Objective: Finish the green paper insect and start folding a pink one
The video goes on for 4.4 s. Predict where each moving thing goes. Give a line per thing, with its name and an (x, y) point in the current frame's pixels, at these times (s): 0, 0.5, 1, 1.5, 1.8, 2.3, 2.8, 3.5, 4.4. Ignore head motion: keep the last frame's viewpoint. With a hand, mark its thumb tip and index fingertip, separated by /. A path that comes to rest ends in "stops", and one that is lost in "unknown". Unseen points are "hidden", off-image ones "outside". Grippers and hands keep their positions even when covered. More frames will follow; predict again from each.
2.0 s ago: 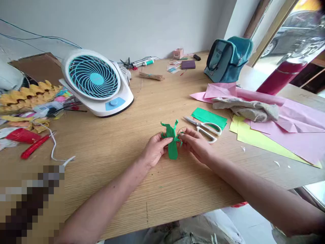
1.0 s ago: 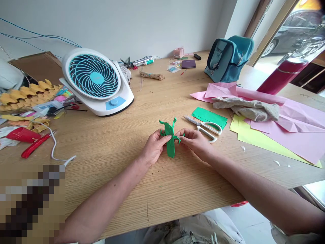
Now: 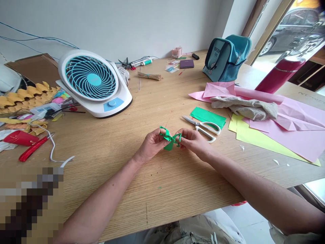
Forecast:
left hand: (174, 141)/(169, 139) (173, 141)/(167, 138) (171, 137)/(166, 136) (171, 135)/(166, 134) (172, 136)/(167, 136) (170, 135)/(166, 134) (171, 135)/(167, 134) (171, 136)/(168, 136) (173, 137)/(170, 137)

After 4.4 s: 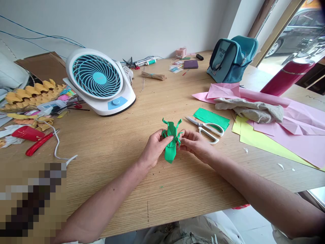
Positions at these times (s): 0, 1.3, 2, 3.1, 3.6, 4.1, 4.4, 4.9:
left hand: (176, 137)/(173, 137) (174, 134)/(169, 136) (176, 137)/(172, 136) (176, 137)/(171, 136) (177, 141)/(174, 142) (180, 139)/(174, 140) (181, 143)/(176, 142) (182, 142)/(176, 143)

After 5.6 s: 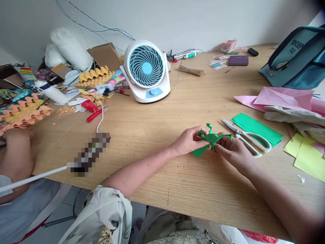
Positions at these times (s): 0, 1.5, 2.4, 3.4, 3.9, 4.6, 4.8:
green paper insect: (209, 140) (203, 137) (207, 143) (201, 136) stops
left hand: (214, 144)/(208, 138) (209, 138)/(206, 137) (214, 147)/(207, 144) (210, 136)/(204, 133) (211, 137)/(205, 133) (211, 138)/(202, 135) (210, 138)/(203, 135)
right hand: (209, 144)/(213, 148) (214, 144)/(214, 143) (210, 142)/(215, 139) (215, 141)/(212, 140) (214, 140)/(212, 137) (213, 140)/(213, 138) (211, 141)/(212, 138)

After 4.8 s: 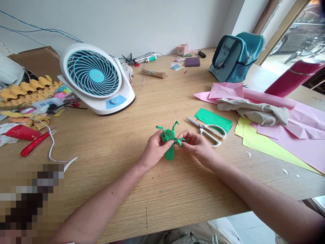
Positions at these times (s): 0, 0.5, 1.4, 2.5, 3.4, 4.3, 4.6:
green paper insect: (170, 140) (170, 140) (174, 155) (169, 140) stops
left hand: (176, 141)/(170, 139) (177, 143)/(174, 142) (171, 152)/(177, 158) (176, 139)/(170, 139) (179, 141)/(173, 141) (176, 139)/(172, 137) (177, 141)/(174, 139)
right hand: (176, 145)/(179, 140) (181, 141)/(183, 142) (179, 147)/(179, 146) (179, 142)/(181, 142) (180, 138)/(183, 135) (178, 142)/(179, 140) (179, 146)/(180, 145)

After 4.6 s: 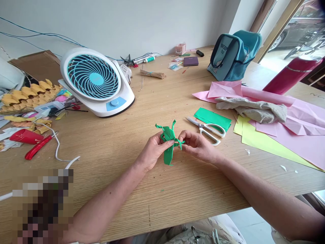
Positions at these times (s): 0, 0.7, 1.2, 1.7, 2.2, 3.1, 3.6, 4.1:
right hand: (179, 146)/(180, 145) (178, 146)/(179, 148) (175, 147)/(179, 143) (176, 143)/(178, 136) (182, 142)/(176, 142) (182, 141)/(176, 141) (177, 142)/(175, 141) (178, 141)/(178, 143)

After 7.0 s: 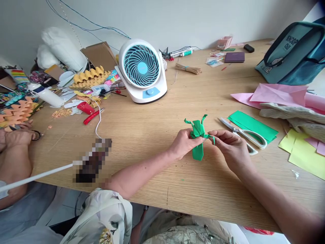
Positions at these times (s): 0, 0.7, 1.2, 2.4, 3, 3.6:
green paper insect: (198, 136) (197, 135) (197, 134) (206, 135) (203, 137) (201, 136)
left hand: (208, 139)/(202, 140) (207, 136)/(202, 137) (207, 136)/(200, 137) (208, 135)/(206, 133) (207, 132)/(202, 131) (204, 130)/(202, 130)
right hand: (210, 137)/(211, 134) (209, 134)/(205, 133) (208, 133)/(208, 138) (213, 131)/(213, 134) (209, 133)/(207, 133) (200, 142)/(204, 131)

